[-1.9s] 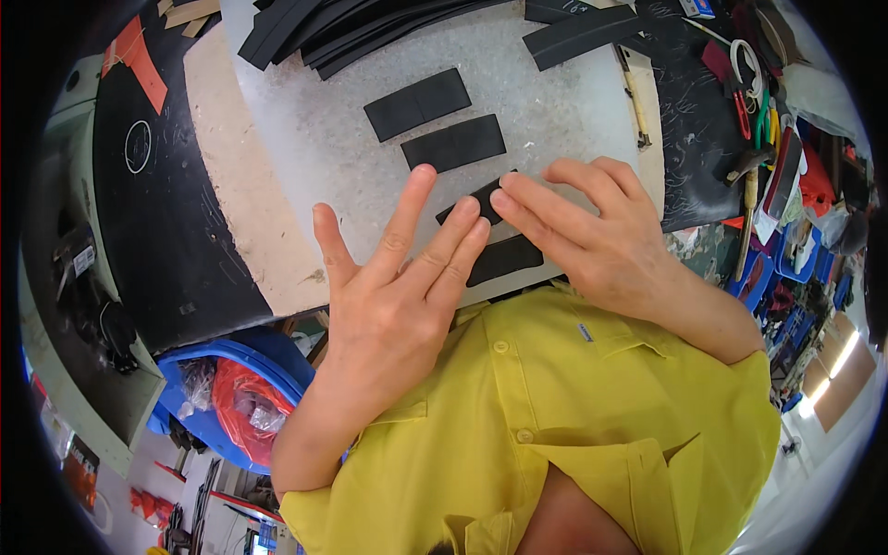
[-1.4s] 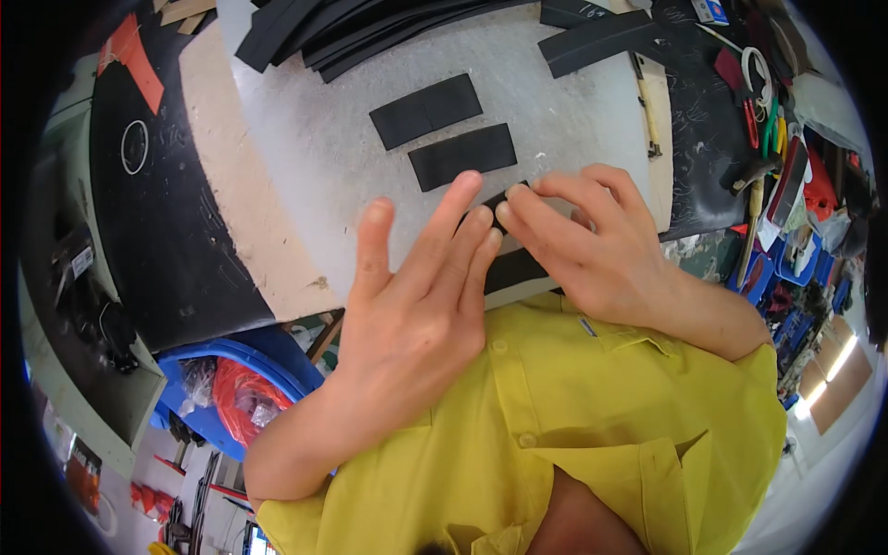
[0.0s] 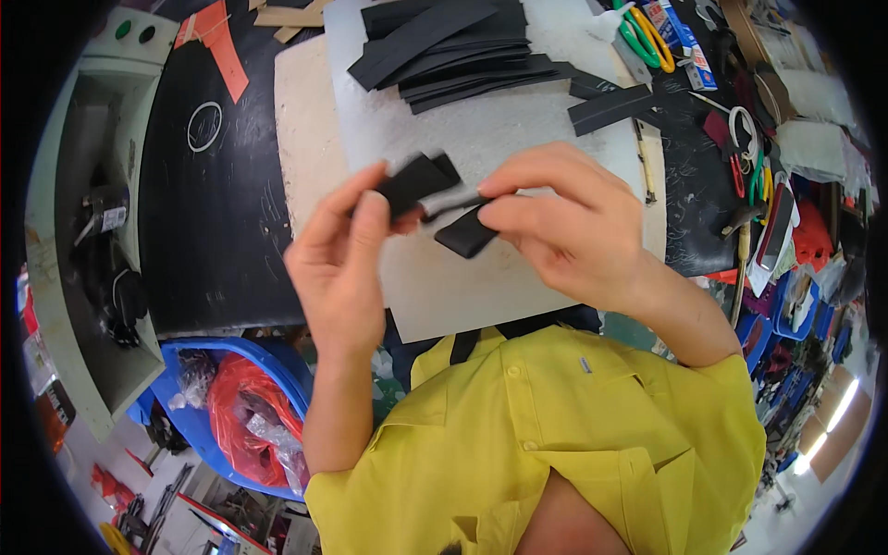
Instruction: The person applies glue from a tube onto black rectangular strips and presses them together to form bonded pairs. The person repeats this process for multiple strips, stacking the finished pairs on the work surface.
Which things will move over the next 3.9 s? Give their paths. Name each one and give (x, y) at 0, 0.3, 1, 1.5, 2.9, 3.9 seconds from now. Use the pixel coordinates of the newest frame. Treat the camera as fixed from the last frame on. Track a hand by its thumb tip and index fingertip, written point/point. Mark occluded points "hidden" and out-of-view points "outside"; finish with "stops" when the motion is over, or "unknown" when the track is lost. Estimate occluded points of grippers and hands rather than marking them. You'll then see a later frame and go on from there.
folded black strip: (455, 208) (483, 197) (483, 197) (482, 282) hidden hidden
folded black strip: (469, 232) (516, 245) (561, 151) (571, 159) stops
pair of folded black strips: (415, 183) (339, 180) (277, 196) stops
black rectangular strip: (420, 39) hidden hidden hidden (428, 30) (521, 248)
small white glue bottle: (605, 25) (605, 25) (605, 25) (605, 25) (605, 25) (620, 215)
left hand: (376, 202)/(380, 164) (301, 201)/(303, 173) (267, 195)/(244, 179) (318, 226)/(303, 200) (390, 75)/(376, 58) (476, 270)/(474, 253)
right hand: (502, 229)/(496, 212) (549, 267)/(526, 243) (554, 196)/(538, 173) (527, 298)/(509, 283) (562, 160)/(571, 131) (605, 230)/(614, 194)

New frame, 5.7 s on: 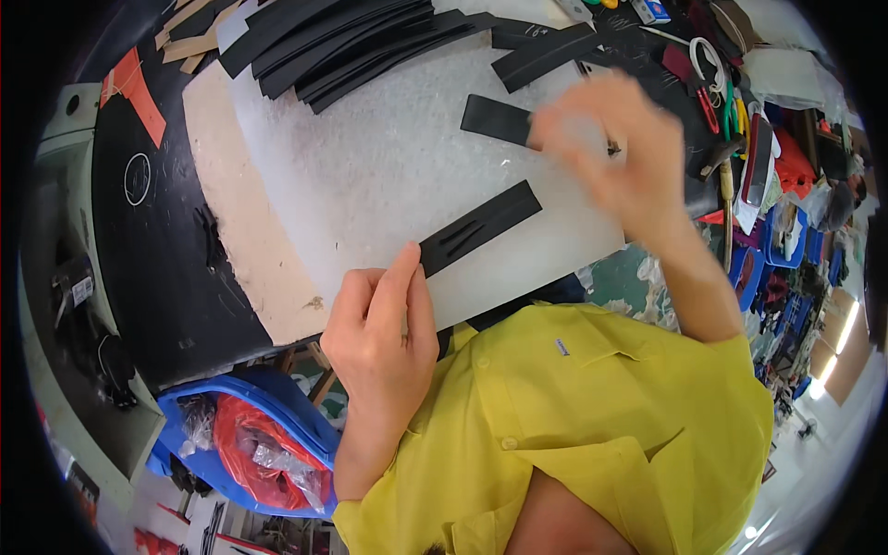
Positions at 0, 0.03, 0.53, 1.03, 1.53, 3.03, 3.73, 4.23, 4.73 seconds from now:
left hand: (407, 275)/(410, 246) (407, 276)/(410, 247) (437, 258)/(433, 241) (427, 272)/(448, 236) (430, 273)/(449, 236) (449, 263)/(455, 236) (173, 236)/(154, 224) (334, 85)/(329, 52) (315, 162)/(311, 134)
right hand: (552, 86)/(564, 62) (542, 141)/(549, 115) (501, 241)/(495, 217) (526, 254)/(484, 218) (535, 252)/(477, 224) (540, 155)/(529, 118) (444, 48)/(417, 31) (417, 33)/(410, 25) (437, 76)/(437, 72)

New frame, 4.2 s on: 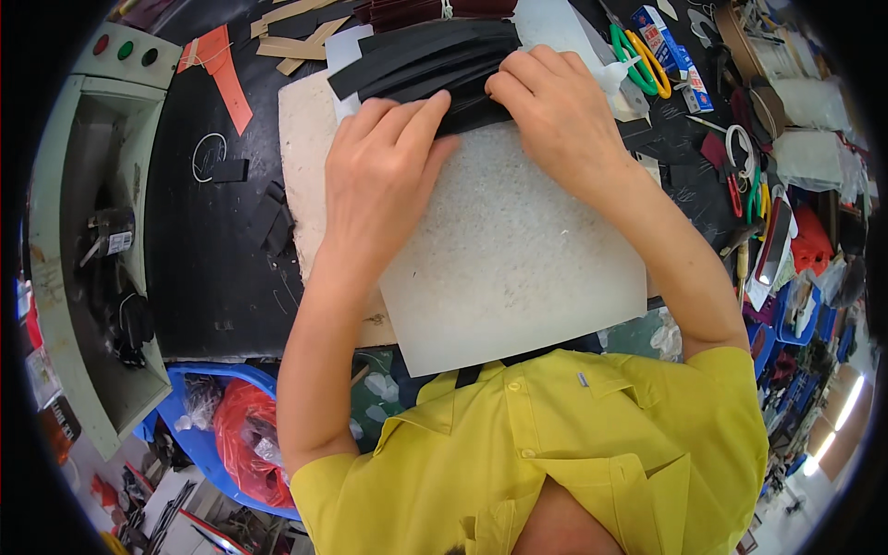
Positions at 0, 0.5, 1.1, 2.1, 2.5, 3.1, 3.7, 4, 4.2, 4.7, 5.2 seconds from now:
black rectangular strip: hidden hidden hidden (509, 237) (500, 239) (516, 246) (512, 250) (513, 261) (517, 270) stops
black rectangular strip: hidden hidden (497, 186) (497, 187) (493, 190) (493, 228) (493, 228) (493, 228) (493, 228) (500, 214) (487, 225)
black rectangular strip: hidden (485, 142) (502, 133) (502, 133) (471, 159) (465, 180) (444, 191) (475, 170) (602, 147) stops
left hand: (435, 134)/(438, 104) (408, 198)/(409, 172) (433, 220)/(449, 204) (497, 204)/(490, 150) (436, 183)/(444, 154) (437, 257)/(429, 203) (517, 330)/(497, 263) (524, 373)/(501, 300) (510, 355)/(511, 312) (488, 304)/(470, 220) (362, 67)/(353, 53)
right hand: (510, 105)/(506, 97) (525, 152)/(528, 149) (576, 313)/(562, 297) (563, 322)/(551, 310) (536, 275)/(523, 239) (603, 185)/(609, 146) (470, 177)/(451, 167) (514, 168)/(502, 142) (615, 160)/(609, 122) (552, 335)/(549, 296) (591, 207)/(601, 178)

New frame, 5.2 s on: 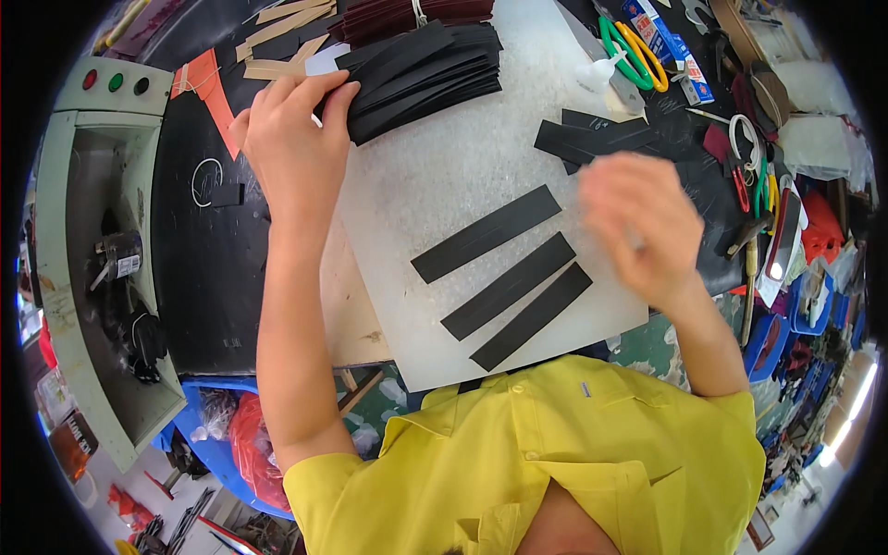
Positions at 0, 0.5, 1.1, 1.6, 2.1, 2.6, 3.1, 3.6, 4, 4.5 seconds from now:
small white glue bottle: (597, 74) (597, 71) (671, 147) (608, 318) (572, 324) (569, 329) (550, 310) (555, 279) (520, 252) (500, 202)
black rectangular strip: (388, 65) (451, 185) (448, 193) stops
left hand: (340, 87)/(331, 74) (406, 203)/(405, 181) (496, 373)/(495, 352) (492, 394)/(482, 384) (520, 379)/(495, 361) (522, 379)/(496, 363) (512, 380)/(483, 347) (511, 368)/(475, 327) (489, 334)/(444, 287) (478, 320)/(433, 267)
right hand: (584, 217)/(591, 186) (588, 93)/(620, 31) (655, 159)/(658, 115) (627, 313)/(620, 297) (598, 342)/(581, 314) (597, 348)/(583, 312) (585, 326)/(565, 294) (583, 305)/(564, 270) (553, 288)/(533, 250) (544, 230)/(522, 191)

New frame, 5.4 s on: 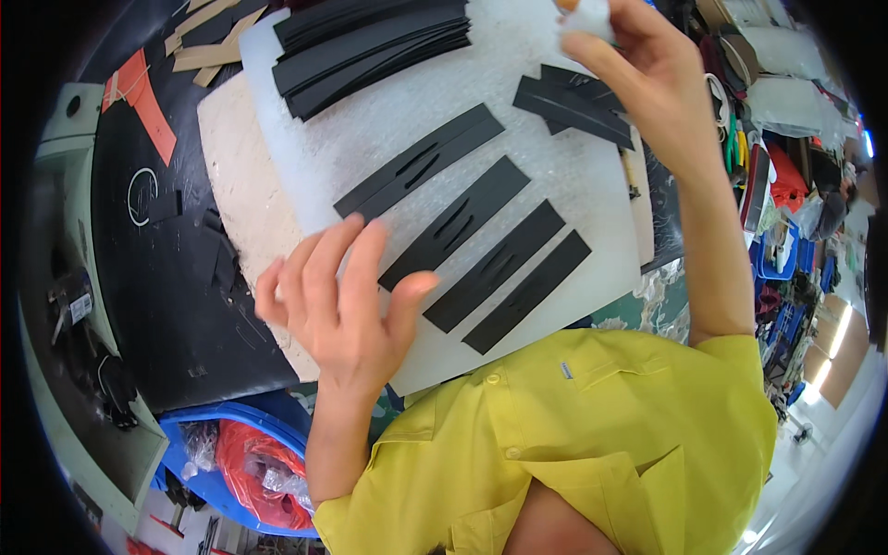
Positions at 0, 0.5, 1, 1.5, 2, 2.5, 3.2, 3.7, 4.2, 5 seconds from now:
black rectangular strip: (527, 293) (525, 294) (533, 298) (528, 306) (527, 303) (523, 303) (530, 314) stops
left hand: (426, 265)/(366, 227) (466, 341)/(462, 334) (481, 340)/(476, 341) (505, 332)/(515, 315) (502, 331)/(515, 311) (527, 349)/(504, 315) (439, 309)/(433, 295) (483, 291)/(486, 277) (476, 302)/(491, 271) (474, 308)/(478, 279)
right hand: (556, 44)/(555, 19) (599, 186)/(607, 172) (587, 275)/(583, 261) (566, 318)/(549, 298) (565, 315)/(538, 296) (555, 327)/(540, 296) (555, 230)/(545, 215) (549, 273)/(532, 253) (565, 272)/(510, 256) (546, 293)/(511, 256)

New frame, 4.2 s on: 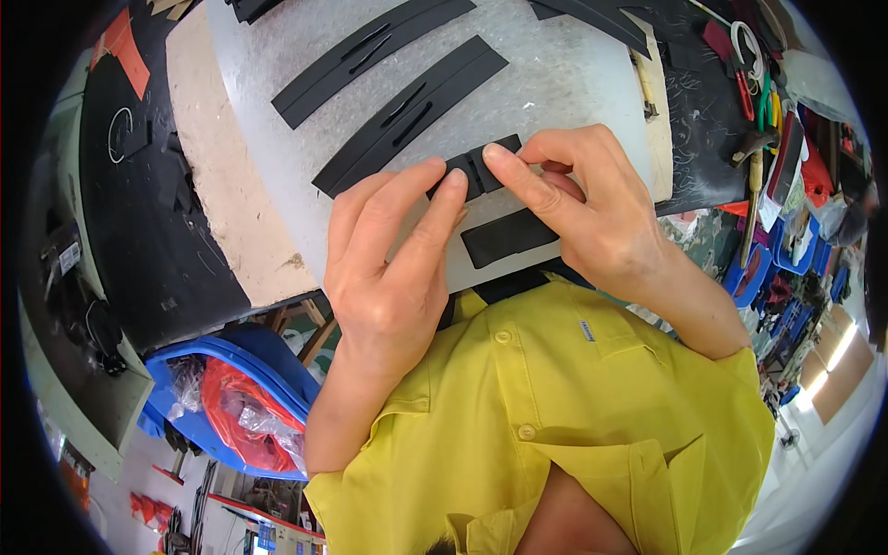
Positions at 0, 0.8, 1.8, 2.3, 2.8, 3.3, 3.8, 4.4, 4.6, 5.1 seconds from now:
black rectangular strip: (369, 49) (369, 49) (369, 49) (369, 49) (369, 49) (369, 49) (372, 52) (382, 51) (384, 56) (385, 58)
left hand: (445, 218)/(458, 175) (443, 226)/(445, 187) (396, 140)/(382, 112) (395, 160)/(397, 114) (396, 159)/(397, 112) (366, 159)/(370, 111) (308, 118)/(288, 92) (355, 109)/(358, 63) (350, 117)/(362, 65) (345, 126)/(361, 68)
right hand: (561, 193)/(484, 157) (534, 215)/(488, 160) (484, 113)/(444, 71) (508, 142)/(443, 87) (499, 146)/(443, 89) (491, 99)/(440, 66) (468, 17)/outside (492, 67)/(396, 32) (491, 70)/(395, 37) (490, 71)/(389, 39)

